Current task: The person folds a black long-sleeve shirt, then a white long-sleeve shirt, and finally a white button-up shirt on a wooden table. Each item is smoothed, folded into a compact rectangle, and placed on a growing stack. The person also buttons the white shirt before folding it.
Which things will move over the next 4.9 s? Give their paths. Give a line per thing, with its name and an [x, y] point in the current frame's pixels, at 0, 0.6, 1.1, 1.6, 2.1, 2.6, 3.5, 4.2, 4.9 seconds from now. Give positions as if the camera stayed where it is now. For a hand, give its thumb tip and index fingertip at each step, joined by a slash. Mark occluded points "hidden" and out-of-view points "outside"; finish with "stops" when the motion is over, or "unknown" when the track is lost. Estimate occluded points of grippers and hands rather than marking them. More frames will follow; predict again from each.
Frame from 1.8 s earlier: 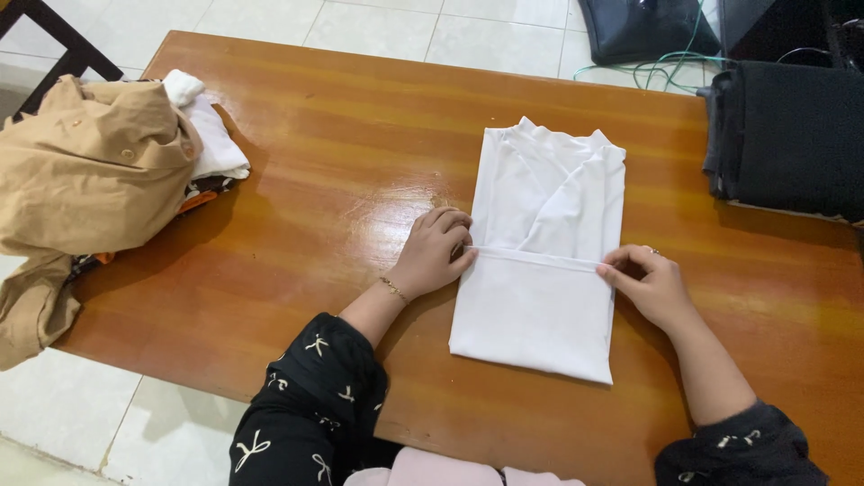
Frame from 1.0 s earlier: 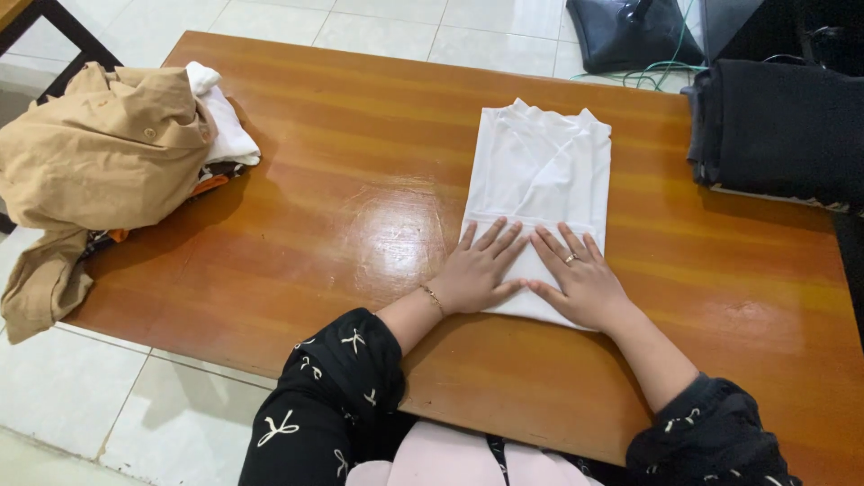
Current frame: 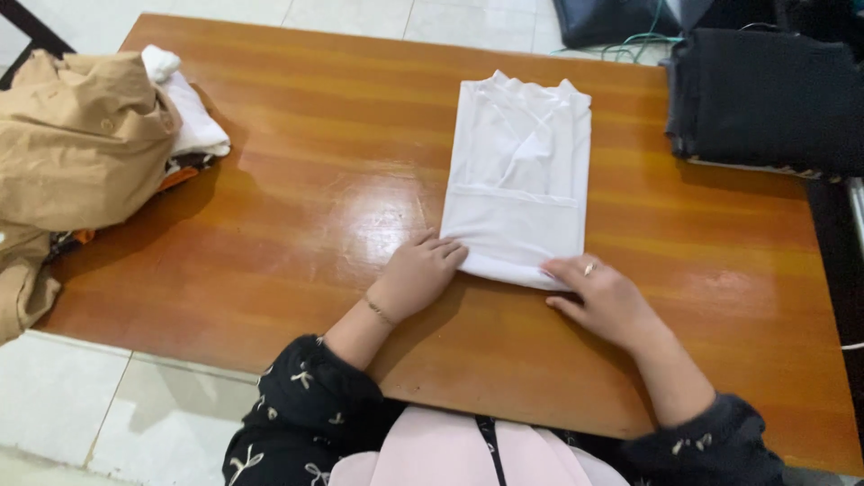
white mock-neck long-sleeve shirt: [518, 184] [502, 294] [495, 267] [500, 261] [529, 258] [819, 81] [785, 109] hidden hidden
tan button-up shirt: [76, 146] [76, 146] [76, 146] [76, 146] [76, 146] [76, 146] [76, 146] [97, 163] [76, 156]
left hand: [455, 265]/[464, 253] [431, 322]/[435, 306] [471, 278]/[465, 239] [443, 261]/[422, 237] [470, 244]/[473, 216] [714, 83]/[702, 32] [329, 157]/[301, 124] [126, 161]/[105, 151] [56, 207]/[41, 205]
right hand: [554, 296]/[547, 266] [582, 323]/[573, 279] [527, 281]/[543, 231] [556, 257]/[573, 233] [577, 245]/[586, 225] outside [671, 93]/[705, 57] [347, 146]/[343, 108] [215, 161]/[206, 93]

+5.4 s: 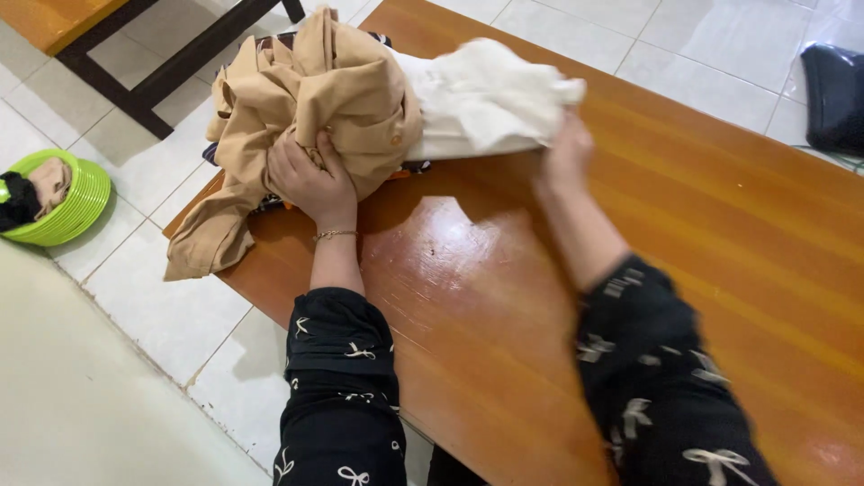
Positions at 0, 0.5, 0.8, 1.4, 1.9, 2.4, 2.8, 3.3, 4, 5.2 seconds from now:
white button-up shirt: [486, 101] [721, 327] [723, 340] [700, 419] [710, 431] [706, 436] [700, 428] [769, 452] [708, 330] [819, 352]
tan button-up shirt: [308, 119] [327, 122] [321, 183] [321, 183] [318, 187] [267, 96] [300, 166] [381, 219] stops
left hand: [321, 134]/[297, 132] [355, 136]/[301, 109] [551, 261]/[549, 215] [572, 292]/[601, 278] [311, 309]/[311, 281] [200, 13]/outside [348, 110]/[304, 99] [648, 365]/[659, 317] [580, 305]/[578, 297] [654, 355]/[666, 331]
right hand: [556, 107]/[544, 110] [843, 330]/outside [721, 384]/[731, 346] [732, 441]/[728, 397] [748, 443]/[732, 402] [747, 450]/[756, 399] [733, 441]/[761, 389] [793, 429]/[792, 386] outside outside

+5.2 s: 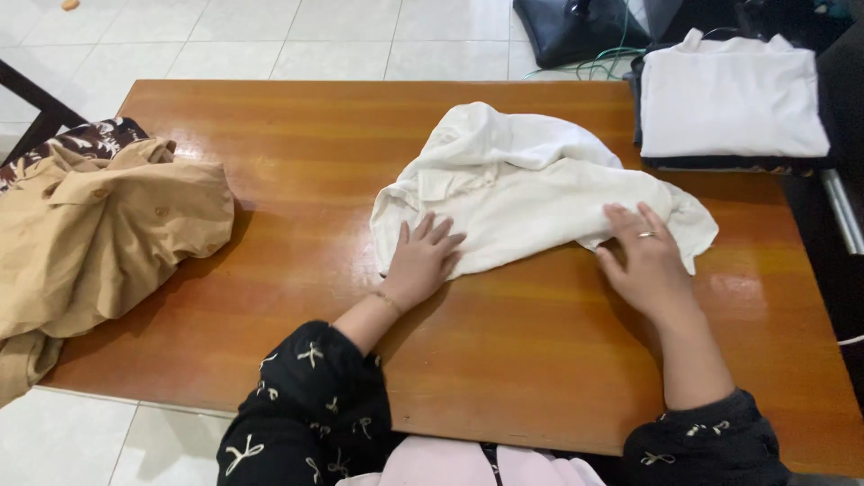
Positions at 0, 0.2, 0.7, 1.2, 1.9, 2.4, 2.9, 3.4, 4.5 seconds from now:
white button-up shirt: [527, 196] [497, 210] [420, 275] [469, 202] [489, 273] [483, 274] [484, 268] [489, 280] [491, 280]
left hand: [459, 257]/[461, 236] [406, 246]/[411, 233] [412, 231]/[399, 207] [254, 213]/[247, 204] [442, 343]/[443, 312] [490, 276]/[487, 277] [493, 269]/[491, 266] stops
right hand: [602, 252]/[608, 213] [567, 289]/[560, 267] [435, 231]/[434, 196] [538, 195]/[556, 165] [546, 307]/[540, 285] [510, 273]/[515, 264] [499, 267]/[500, 253] [499, 271]/[503, 243] [501, 273]/[502, 266]

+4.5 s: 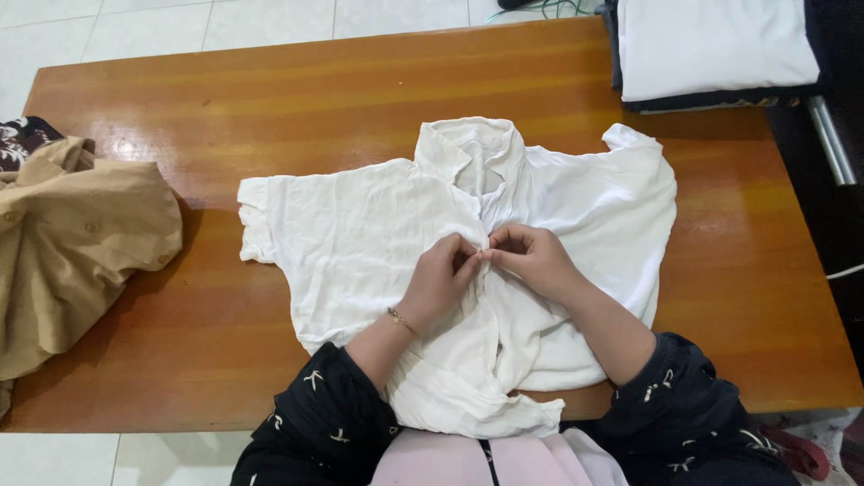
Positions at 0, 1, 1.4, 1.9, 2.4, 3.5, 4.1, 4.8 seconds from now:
left hand: [482, 255]/[471, 254] [468, 243]/[461, 248] [456, 237]/[461, 247] [460, 236]/[462, 250] [468, 247]/[462, 250] [468, 249]/[464, 247] [458, 243]/[468, 242] [475, 252]/[470, 249]
right hand: [486, 255]/[486, 246] [473, 262]/[471, 248] [481, 245]/[476, 223] [481, 256]/[479, 242] [489, 247]/[489, 236] [480, 249]/[480, 239] [481, 245]/[483, 237] [482, 251]/[471, 238]

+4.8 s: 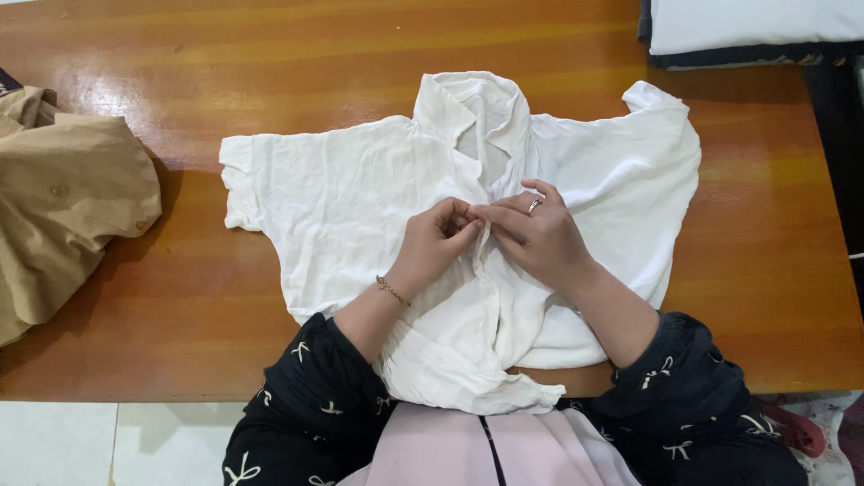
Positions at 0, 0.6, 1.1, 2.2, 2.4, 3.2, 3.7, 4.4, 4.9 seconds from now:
left hand: [481, 224]/[476, 221] [472, 219]/[470, 210] [486, 241]/[477, 187] [468, 230]/[458, 227] [468, 230]/[453, 230] [464, 216]/[463, 212] [462, 213]/[467, 211] [473, 218]/[470, 218] [470, 218]/[473, 219]
right hand: [489, 224]/[478, 210] [490, 227]/[481, 205] [519, 209]/[509, 189] [503, 213]/[503, 188] [490, 231]/[491, 212] [489, 227]/[497, 212] [495, 220]/[491, 213] [489, 228]/[484, 217] [488, 227]/[486, 214]

